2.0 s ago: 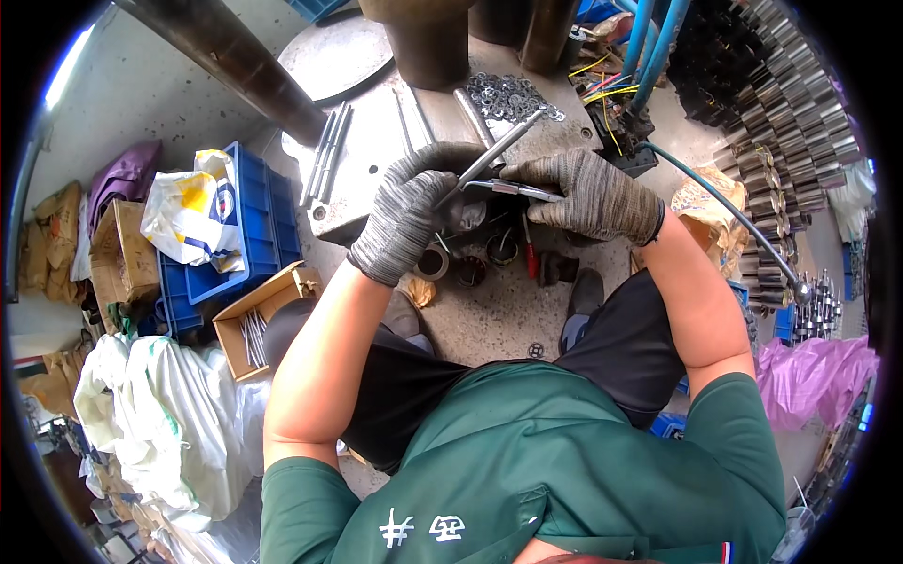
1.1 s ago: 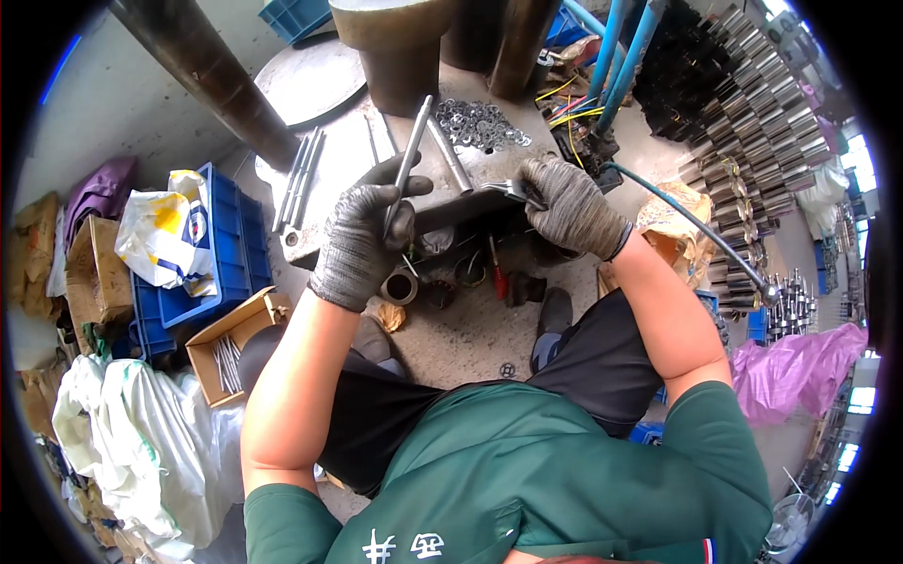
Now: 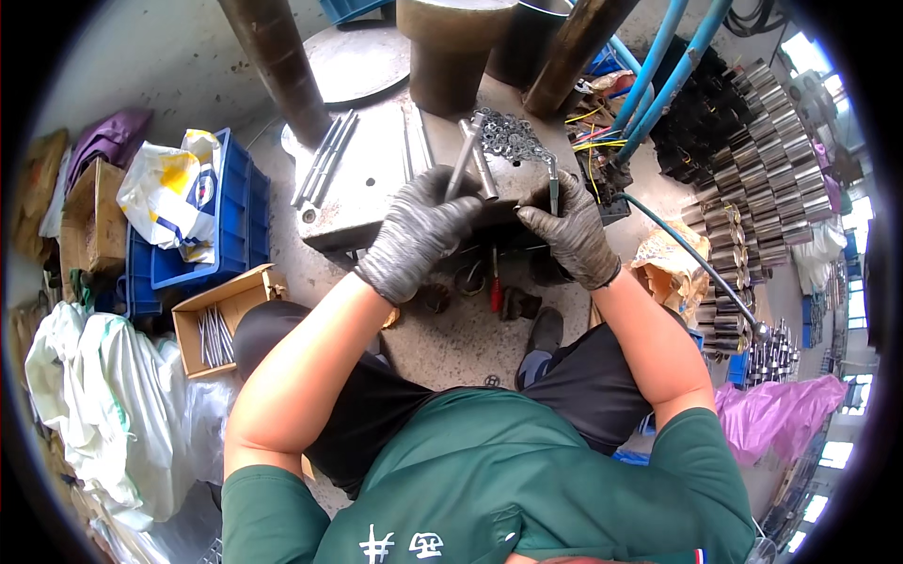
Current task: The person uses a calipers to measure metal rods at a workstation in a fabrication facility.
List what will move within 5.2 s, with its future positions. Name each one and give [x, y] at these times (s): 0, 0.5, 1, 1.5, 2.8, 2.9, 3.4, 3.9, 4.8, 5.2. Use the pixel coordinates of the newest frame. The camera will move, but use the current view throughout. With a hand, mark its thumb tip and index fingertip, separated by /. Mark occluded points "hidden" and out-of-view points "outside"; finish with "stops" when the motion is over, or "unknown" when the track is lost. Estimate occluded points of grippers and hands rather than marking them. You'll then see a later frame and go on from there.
bent-nose metal pliers: [553, 190] [536, 185] [502, 205] [501, 204] [566, 185] [556, 193] [534, 228] [529, 226] [588, 152] [563, 153]
slim steel rod: [457, 175] [460, 176] [418, 166] [417, 165] [462, 176] [463, 181] [482, 209] [474, 208] [355, 149] [356, 154]
left hand: [478, 200]/[475, 188] [474, 196]/[473, 196] [444, 174]/[445, 177] [446, 174]/[443, 177] [448, 189]/[458, 171] [452, 196]/[462, 171] [476, 213]/[485, 203] [456, 196]/[476, 198] [388, 177]/[387, 158] [408, 222]/[415, 199]
right hand: [522, 213]/[533, 201] [517, 225]/[515, 177] [535, 233]/[507, 184] [533, 233]/[504, 183] [556, 209]/[553, 163] [557, 217]/[549, 171] [545, 252]/[523, 210] [536, 260]/[512, 209] [574, 179]/[574, 161] [556, 163]/[563, 151]

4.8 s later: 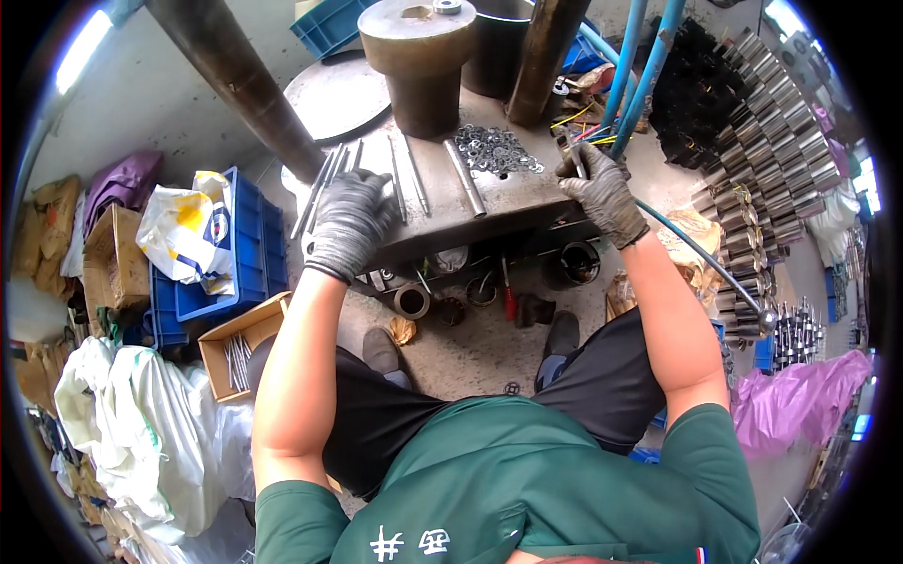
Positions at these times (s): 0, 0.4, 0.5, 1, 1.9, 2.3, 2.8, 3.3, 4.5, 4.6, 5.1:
bent-nose metal pliers: [576, 155] [554, 159] [552, 156] [556, 141] [566, 138] [567, 133] [516, 182] [516, 187] [507, 207] [520, 187] [546, 193]
slim steel rod: [397, 179] [397, 179] [396, 181] [361, 179] [391, 155] [408, 159] [437, 188] [424, 190] [412, 190] [418, 192] [440, 209]
left hand: [385, 203]/[382, 185] [408, 244]/[412, 222] [409, 242]/[419, 221] [368, 159]/[366, 148] [406, 165]/[412, 153] [427, 169]/[435, 160] [479, 198]/[480, 197] [463, 195]/[466, 202] [433, 198]/[440, 197] [426, 200]/[439, 194] [438, 212]/[445, 199]
right hand: [565, 184]/[563, 166] [549, 170]/[554, 156] [546, 167]/[551, 153] [542, 157]/[549, 148] [550, 158]/[550, 139] [548, 154]/[548, 134] [491, 205]/[487, 178] [496, 209]/[487, 178] [526, 219]/[496, 185] [527, 205]/[511, 170] [546, 218]/[528, 179]

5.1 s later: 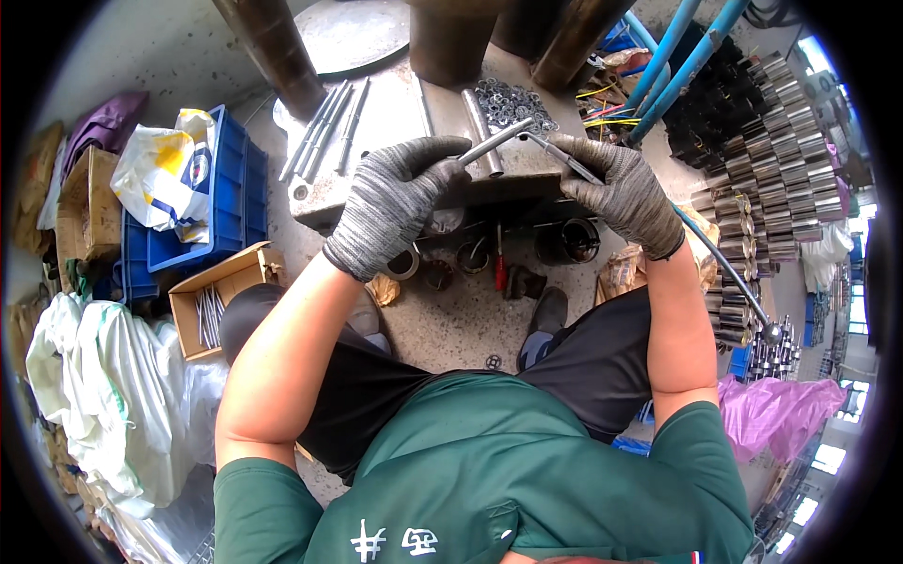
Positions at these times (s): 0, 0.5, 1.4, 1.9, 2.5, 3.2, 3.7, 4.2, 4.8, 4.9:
bent-nose metal pliers: [571, 162] [567, 178] [517, 202] [514, 206] [511, 220] [570, 186] [548, 175] [581, 160] [560, 174] [558, 172]
slim steel rod: [468, 158] [478, 167] [483, 166] [483, 167] [465, 152] [434, 111] [443, 131] [460, 142] [501, 156] [497, 153]
left hand: [453, 164]/[461, 151] [456, 167]/[471, 162] [448, 174]/[477, 159] [438, 184]/[475, 162] [430, 160]/[461, 142] [429, 146]/[437, 101] [440, 167]/[453, 139] [482, 171]/[480, 156] [507, 188]/[508, 173] [507, 187]/[508, 174]
right hand: [568, 188]/[553, 143] [569, 207]/[546, 163] [521, 229]/[495, 185] [521, 232]/[495, 187] [521, 252]/[486, 207] [569, 186]/[570, 167] [552, 178]/[555, 166] [548, 171]/[557, 165] [530, 182]/[534, 173] [530, 184]/[531, 175]

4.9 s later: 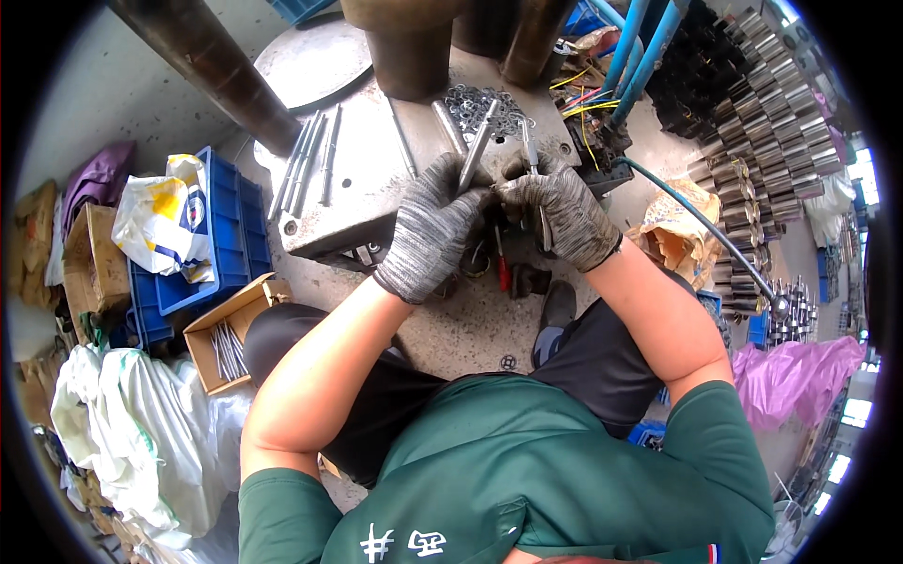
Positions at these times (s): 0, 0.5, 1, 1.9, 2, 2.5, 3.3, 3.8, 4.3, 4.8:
bent-nose metal pliers: [535, 172] [537, 136] [519, 143] [479, 188] [480, 186] [524, 144] [505, 208] [510, 210] [560, 167] [538, 181]
slim steel rod: [471, 162] [420, 150] [382, 161] [386, 161] [391, 159] [435, 167] [459, 200] [446, 198] [349, 136] [353, 143]
left hand: [486, 195]/[485, 182] [448, 168]/[447, 163] [411, 165]/[411, 170] [416, 168]/[412, 171] [420, 169]/[418, 172] [420, 183]/[430, 164] [442, 194]/[453, 191] [436, 193]/[450, 173] [354, 161]/[354, 139] [422, 211]/[422, 182]
right hand: [507, 189]/[508, 179] [530, 141]/[533, 131] [515, 181]/[499, 133] [510, 203]/[473, 159] [514, 197]/[476, 159] [531, 167]/[523, 129] [519, 225]/[495, 194] [524, 245]/[493, 213] [566, 192]/[557, 169] [543, 184]/[540, 169]

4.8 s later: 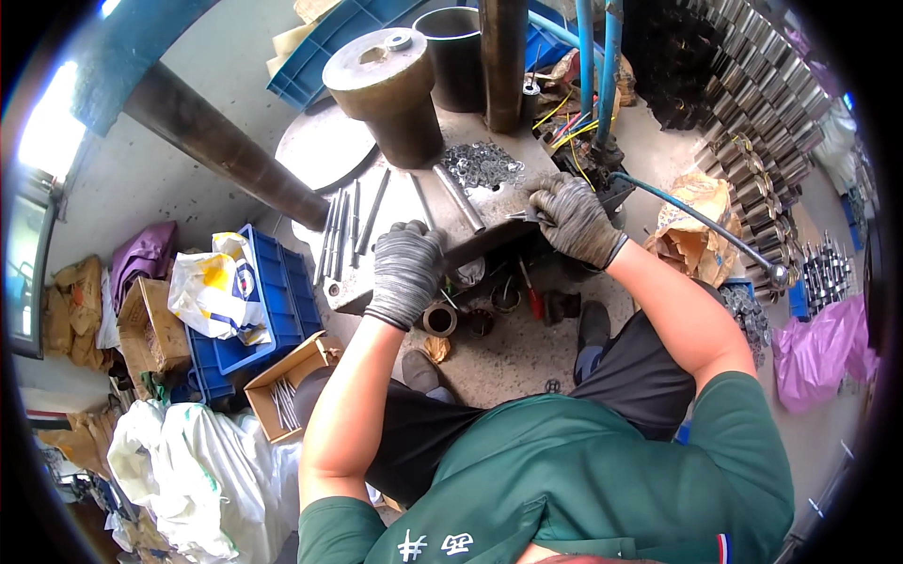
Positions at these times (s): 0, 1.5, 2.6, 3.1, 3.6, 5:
bent-nose metal pliers: [538, 216] [511, 200] [484, 225] [533, 181] [542, 201] [502, 248]
slim steel rod: [423, 206] [435, 210] [404, 217] [436, 214] [447, 233] [459, 228]
left hand: [443, 261]/[439, 237] [464, 215]/[465, 218] [435, 215]/[433, 214] [436, 228]/[451, 226] [447, 239]/[450, 226] [437, 249]/[458, 224]
right hand: [543, 218]/[538, 205] [503, 230]/[495, 207] [516, 236]/[477, 207] [531, 202]/[519, 170] [552, 225]/[526, 195] [517, 266]/[483, 238]

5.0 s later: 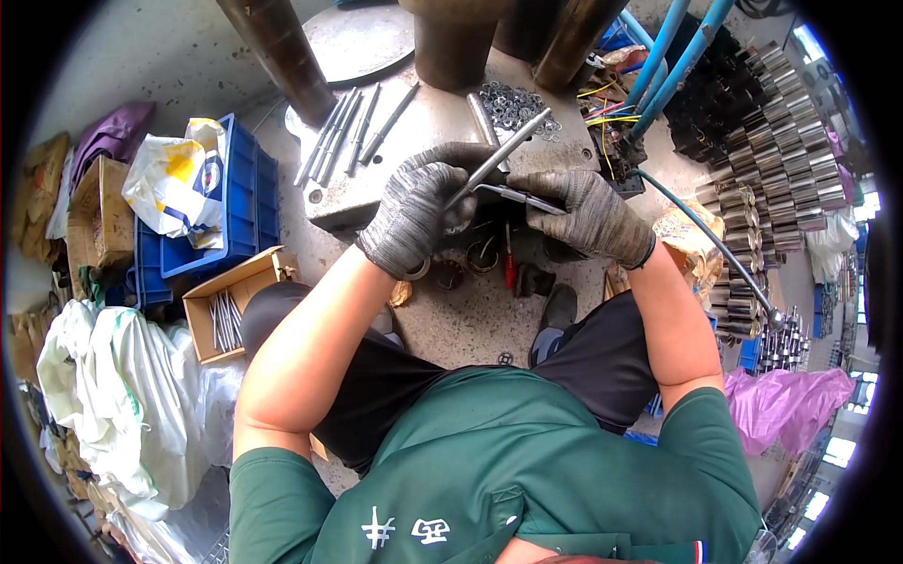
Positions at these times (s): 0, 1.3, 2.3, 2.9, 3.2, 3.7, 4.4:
bent-nose metal pliers: [525, 199] [573, 171] [570, 168] [586, 153] [557, 146] [528, 162] [563, 144]
slim steel rod: [494, 161] [457, 128] [462, 159] [528, 142] [466, 120] [442, 131] [472, 149]
left hand: [456, 178]/[484, 159] [454, 152]/[469, 129] [476, 172]/[483, 160] [547, 159]/[547, 158] [491, 129]/[489, 129] [467, 137]/[459, 139] [467, 154]/[476, 135]
right hand: [536, 223]/[508, 182] [583, 182]/[575, 164] [569, 178]/[572, 168] [555, 169]/[557, 150] [557, 189]/[560, 123] [545, 183]/[529, 139] [565, 159]/[558, 125]

